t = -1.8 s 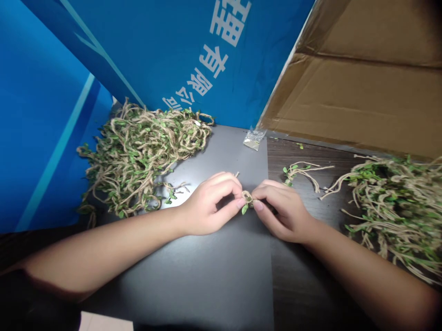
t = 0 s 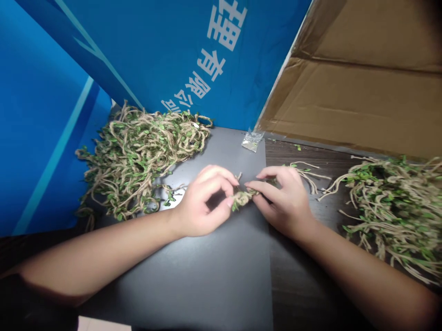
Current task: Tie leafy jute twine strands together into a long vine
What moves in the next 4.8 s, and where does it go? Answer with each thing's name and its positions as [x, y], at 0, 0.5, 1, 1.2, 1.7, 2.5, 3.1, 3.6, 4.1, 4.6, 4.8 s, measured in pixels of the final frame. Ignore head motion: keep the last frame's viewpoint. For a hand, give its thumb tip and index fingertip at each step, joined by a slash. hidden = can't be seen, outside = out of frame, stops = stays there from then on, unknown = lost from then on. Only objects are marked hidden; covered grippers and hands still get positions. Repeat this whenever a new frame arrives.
leafy jute twine strand bundle: [244, 198] [255, 210] [281, 189] [283, 191] [273, 199] [262, 215] [259, 217] [258, 217] [256, 218] stops
left hand: [234, 201]/[233, 202] [240, 207]/[249, 201] [243, 202]/[241, 197] [241, 200]/[242, 195] [241, 203]/[244, 203] [252, 240]/[248, 234] [248, 225]/[249, 223] [244, 223]/[242, 222] [244, 220]/[242, 223] stops
right hand: [256, 189]/[249, 186] [266, 209]/[245, 209] [305, 185]/[296, 175] [314, 184]/[306, 178] [260, 210]/[253, 193] [257, 223]/[258, 240] [252, 231]/[256, 245] [252, 229]/[250, 223] [253, 228]/[251, 225] [255, 228]/[249, 218] [254, 227]/[250, 221]

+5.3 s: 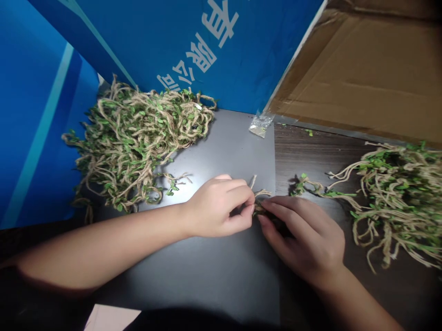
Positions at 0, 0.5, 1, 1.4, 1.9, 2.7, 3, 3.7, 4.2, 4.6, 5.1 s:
leafy jute twine strand bundle: [264, 209] [263, 208] [265, 209] [272, 212] [282, 209] [267, 208] [270, 209] [282, 204] [277, 203] [270, 209] [272, 208]
left hand: [250, 206]/[248, 210] [250, 205]/[248, 210] [250, 204]/[248, 208] [249, 204]/[246, 208] [249, 202]/[247, 205] [262, 216]/[257, 208] [252, 206]/[250, 208] [222, 161]/[226, 177] [212, 162]/[214, 155] [261, 246]/[267, 239] [261, 222]/[262, 218]
right hand: [263, 216]/[263, 208] [271, 210]/[270, 209] [268, 212]/[265, 210] [282, 214]/[283, 215] [292, 216]/[312, 208] [262, 216]/[260, 209] [276, 216]/[276, 215] [285, 210]/[289, 223] [280, 218]/[279, 227] [273, 220]/[277, 232] [269, 224]/[269, 238]

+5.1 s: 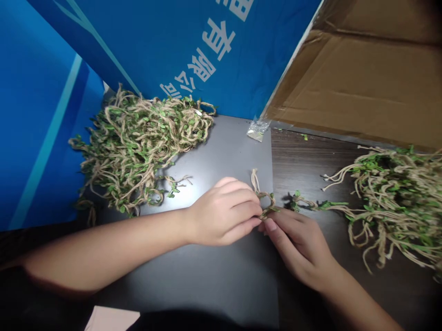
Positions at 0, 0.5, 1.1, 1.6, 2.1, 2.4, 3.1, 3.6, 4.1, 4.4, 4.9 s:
leafy jute twine strand bundle: [269, 209] [264, 208] [262, 213] [261, 218] [259, 216] [260, 218] [259, 215] [260, 215] [263, 217] [260, 213] [266, 216]
left hand: [259, 222]/[260, 218] [253, 217]/[255, 215] [252, 219]/[251, 219] [253, 221]/[253, 223] [250, 219]/[251, 220] [250, 218]/[252, 220] [252, 217]/[252, 218] [251, 215]/[251, 216] stops
right hand: [267, 224]/[267, 238] [266, 221]/[264, 212] [260, 225]/[260, 223] [263, 227]/[263, 227] [263, 227]/[259, 220] [264, 226]/[262, 222] [264, 225]/[262, 220] [268, 223]/[265, 216] [274, 215]/[270, 210] [266, 221]/[261, 213] [276, 211]/[275, 207]

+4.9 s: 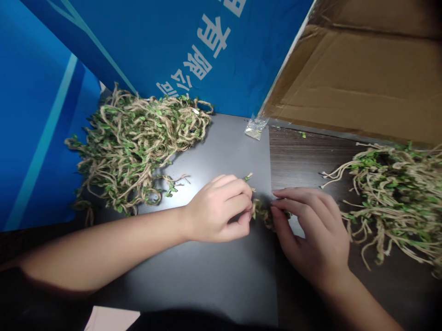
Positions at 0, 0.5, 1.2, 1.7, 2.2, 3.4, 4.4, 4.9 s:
leafy jute twine strand bundle: [264, 214] [261, 208] [263, 211] [268, 216] [273, 218] [270, 213] [281, 194] [267, 199]
left hand: [248, 212]/[248, 214] [249, 212]/[249, 214] [248, 212]/[248, 213] [248, 210]/[247, 212] [245, 205]/[245, 209] [256, 218]/[254, 210] [211, 158]/[224, 158] [256, 211]/[259, 205]
right hand: [275, 209]/[273, 205] [266, 220]/[259, 213] [270, 220]/[270, 220] [285, 214]/[275, 218] [359, 250]/[334, 254] [279, 218]/[265, 199] [291, 202]/[288, 194] [273, 207]/[275, 201]

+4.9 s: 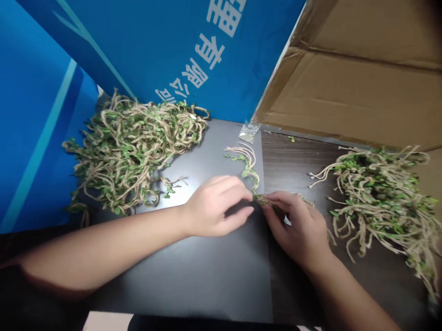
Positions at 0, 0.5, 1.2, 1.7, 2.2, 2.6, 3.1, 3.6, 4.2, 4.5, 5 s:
leafy jute twine strand bundle: [260, 198] [252, 197] [250, 199] [250, 202] [250, 202] [249, 200] [247, 196] [249, 200] stops
left hand: [250, 209]/[252, 203] [249, 209]/[247, 210] [244, 206]/[242, 210] [243, 203]/[241, 208] [243, 205]/[241, 211] [240, 202]/[240, 207] stops
right hand: [266, 206]/[267, 200] [257, 215]/[254, 209] [255, 212]/[255, 214] [256, 212]/[253, 208] [254, 208]/[255, 211] [256, 205]/[254, 200] [254, 204]/[250, 203] [258, 202]/[245, 200] [260, 208]/[260, 213] [253, 213]/[267, 217] [250, 215]/[253, 221]

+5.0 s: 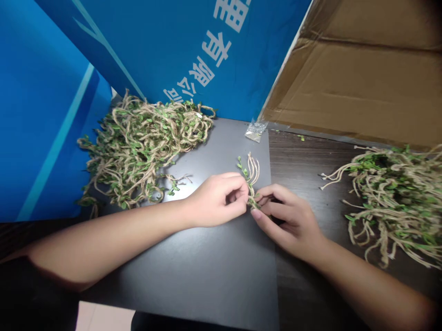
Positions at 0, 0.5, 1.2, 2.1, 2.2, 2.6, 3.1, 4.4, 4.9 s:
leafy jute twine strand bundle: [253, 200] [252, 212] [271, 200] [264, 198] [264, 199] [262, 199] [257, 198] [254, 192] [255, 197]
left hand: [244, 199]/[243, 205] [244, 198]/[242, 203] [244, 197]/[242, 202] [248, 194]/[246, 197] [249, 196]/[246, 197] [250, 199]/[251, 196] [243, 197]/[267, 198] [244, 188]/[250, 180] [257, 213]/[250, 208]
right hand: [255, 214]/[258, 221] [258, 244]/[256, 243] [280, 189]/[268, 183] [269, 191]/[263, 185] [269, 194]/[266, 179] [263, 202]/[264, 205] [250, 214]/[250, 210] [258, 206]/[255, 206] [259, 210]/[256, 215]

